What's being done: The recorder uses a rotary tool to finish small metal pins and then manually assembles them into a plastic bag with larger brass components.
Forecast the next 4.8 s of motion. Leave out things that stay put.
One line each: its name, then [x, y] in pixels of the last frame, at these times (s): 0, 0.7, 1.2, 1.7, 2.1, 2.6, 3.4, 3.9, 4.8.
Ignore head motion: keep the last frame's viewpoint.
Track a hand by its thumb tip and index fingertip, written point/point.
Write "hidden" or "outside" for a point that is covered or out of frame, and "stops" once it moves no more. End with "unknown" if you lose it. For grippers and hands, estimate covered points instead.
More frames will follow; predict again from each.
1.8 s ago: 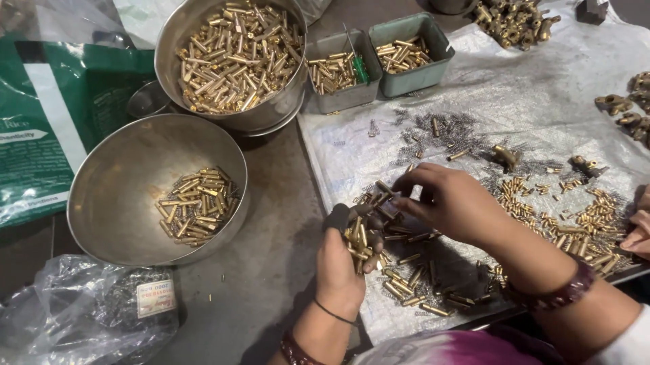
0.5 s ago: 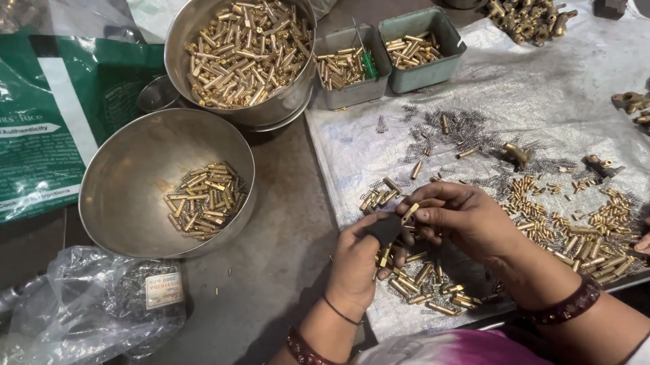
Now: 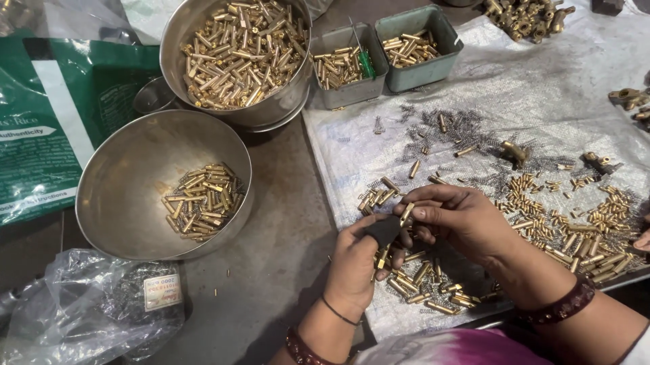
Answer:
handful of brass pins: [383, 257] [354, 234] [362, 235] [361, 233] [361, 235] [363, 241] [355, 238] [343, 238] [342, 236]
left hand: [385, 225]/[401, 225] [332, 207]/[362, 200] [320, 201]/[376, 192] [328, 202]/[370, 199] [328, 203]/[374, 198] [351, 208]/[370, 206] [334, 206]/[366, 208] [326, 206]/[349, 210] [321, 205]/[346, 208]
right hand: [419, 212]/[406, 202] [393, 191]/[398, 178] [401, 203]/[406, 190] [392, 209]/[385, 193] [398, 207]/[399, 192] [432, 168]/[430, 155] [390, 200]/[385, 183] [378, 216]/[374, 196] [373, 214]/[366, 195]

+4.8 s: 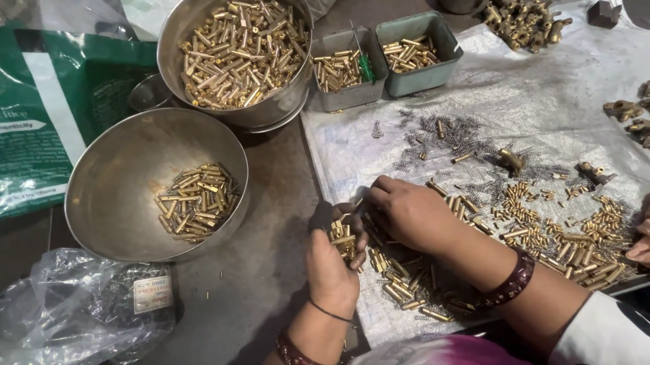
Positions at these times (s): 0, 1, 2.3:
left hand: [322, 207]/[348, 211] [334, 218]/[355, 207] [376, 262]/[384, 231]
right hand: [374, 218]/[368, 199] [373, 233]/[373, 220] [426, 243]/[414, 214]

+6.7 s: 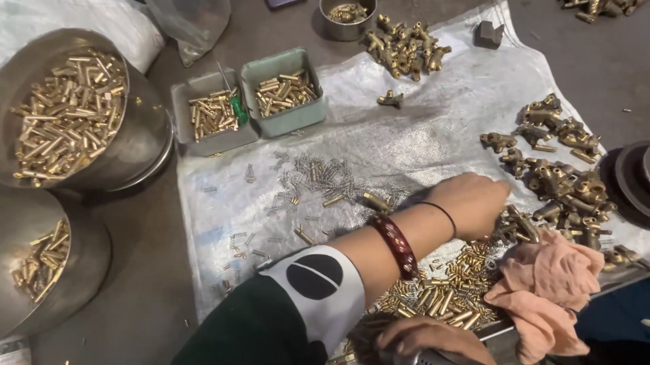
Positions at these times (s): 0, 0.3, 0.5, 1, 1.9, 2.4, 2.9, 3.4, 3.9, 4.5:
gray rotary tool: hidden outside outside [470, 342] outside outside outside outside outside outside
brass valve fitting: hidden [472, 191] [354, 229] [335, 293] [296, 328] [289, 330] [296, 351] hidden hidden [454, 207]
left hand: [482, 213]/[497, 201] [452, 203]/[474, 173] [344, 233]/[362, 213] [326, 295]/[344, 265] [297, 290]/[332, 294] [290, 288]/[335, 316] [288, 332]/[324, 311] [327, 276]/[343, 273] [480, 266]/[498, 245] [363, 247]/[379, 227]

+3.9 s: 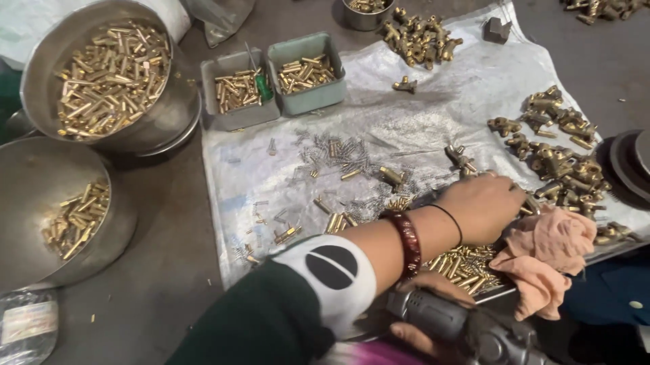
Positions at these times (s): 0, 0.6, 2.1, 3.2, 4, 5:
gray rotary tool: [462, 326] [464, 319] [465, 299] [459, 315] [496, 318] [498, 327]
brass valve fitting: hidden [394, 177] [339, 268] hidden [475, 177] [475, 177]
brass valve fitting: hidden hidden hidden [529, 204] [346, 242] [354, 265]
left hand: [495, 218]/[511, 199] [393, 195]/[406, 178] [335, 239]/[357, 250] [514, 206]/[533, 191] [352, 223]/[368, 239] [355, 243]/[378, 255]
right hand: [402, 318]/[408, 281] [405, 326]/[411, 291] [442, 320]/[436, 266] [420, 323]/[426, 287] [448, 327]/[460, 284] [463, 340]/[473, 290]

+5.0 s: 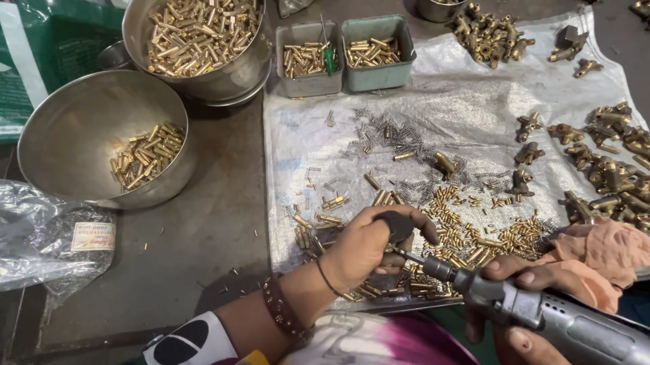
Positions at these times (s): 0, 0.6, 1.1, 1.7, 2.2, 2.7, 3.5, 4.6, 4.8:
gray rotary tool: [548, 316] [556, 292] [528, 294] [503, 297] [528, 318] [500, 350] [493, 347] [525, 322] [523, 328]
brass valve fitting: [394, 246] hidden hidden [521, 161] stops
brass valve fitting: [579, 208] [579, 208] [600, 206] [438, 151] [390, 222] [363, 257] [362, 255] [373, 264] [384, 272]
left hand: [407, 221]/[429, 235] [407, 198]/[398, 200] [577, 203]/[605, 197] [428, 174]/[434, 151] [373, 220]/[394, 204] [372, 229]/[382, 236] [370, 225]/[385, 249] [361, 258]/[391, 240] [379, 252]/[410, 239]
right hand: [509, 324]/[526, 280] [482, 301]/[492, 262] unknown

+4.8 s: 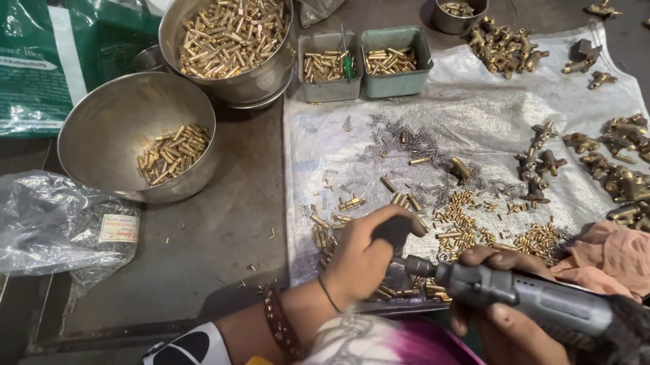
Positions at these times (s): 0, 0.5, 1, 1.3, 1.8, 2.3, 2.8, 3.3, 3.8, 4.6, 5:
gray rotary tool: [528, 296] [513, 291] [498, 285] [478, 252] [449, 233] [394, 243] stops
bunch of tiny metal pins: [250, 281] [250, 281] [250, 281] [250, 281] [250, 281] [250, 281] [250, 281] [243, 295] [250, 297] hidden hidden
left hand: [390, 239]/[419, 228] [480, 198]/[487, 166] [227, 251]/[228, 217] [175, 291]/[166, 278] [146, 280]/[134, 236] [205, 295]/[202, 228] [222, 335]/[240, 272] [200, 317]/[197, 292] [212, 314]/[217, 283] [232, 333]/[244, 315] [184, 321]/[201, 295]
right hand: [501, 310]/[497, 259] [454, 294]/[463, 262] [471, 299]/[475, 261] [497, 243]/[484, 230] [450, 214]/[445, 215] [244, 283]/[231, 220] [237, 253]/[221, 230] [270, 301]/[247, 266] [287, 297]/[260, 279] [278, 306]/[260, 302] [276, 308]/[263, 300]

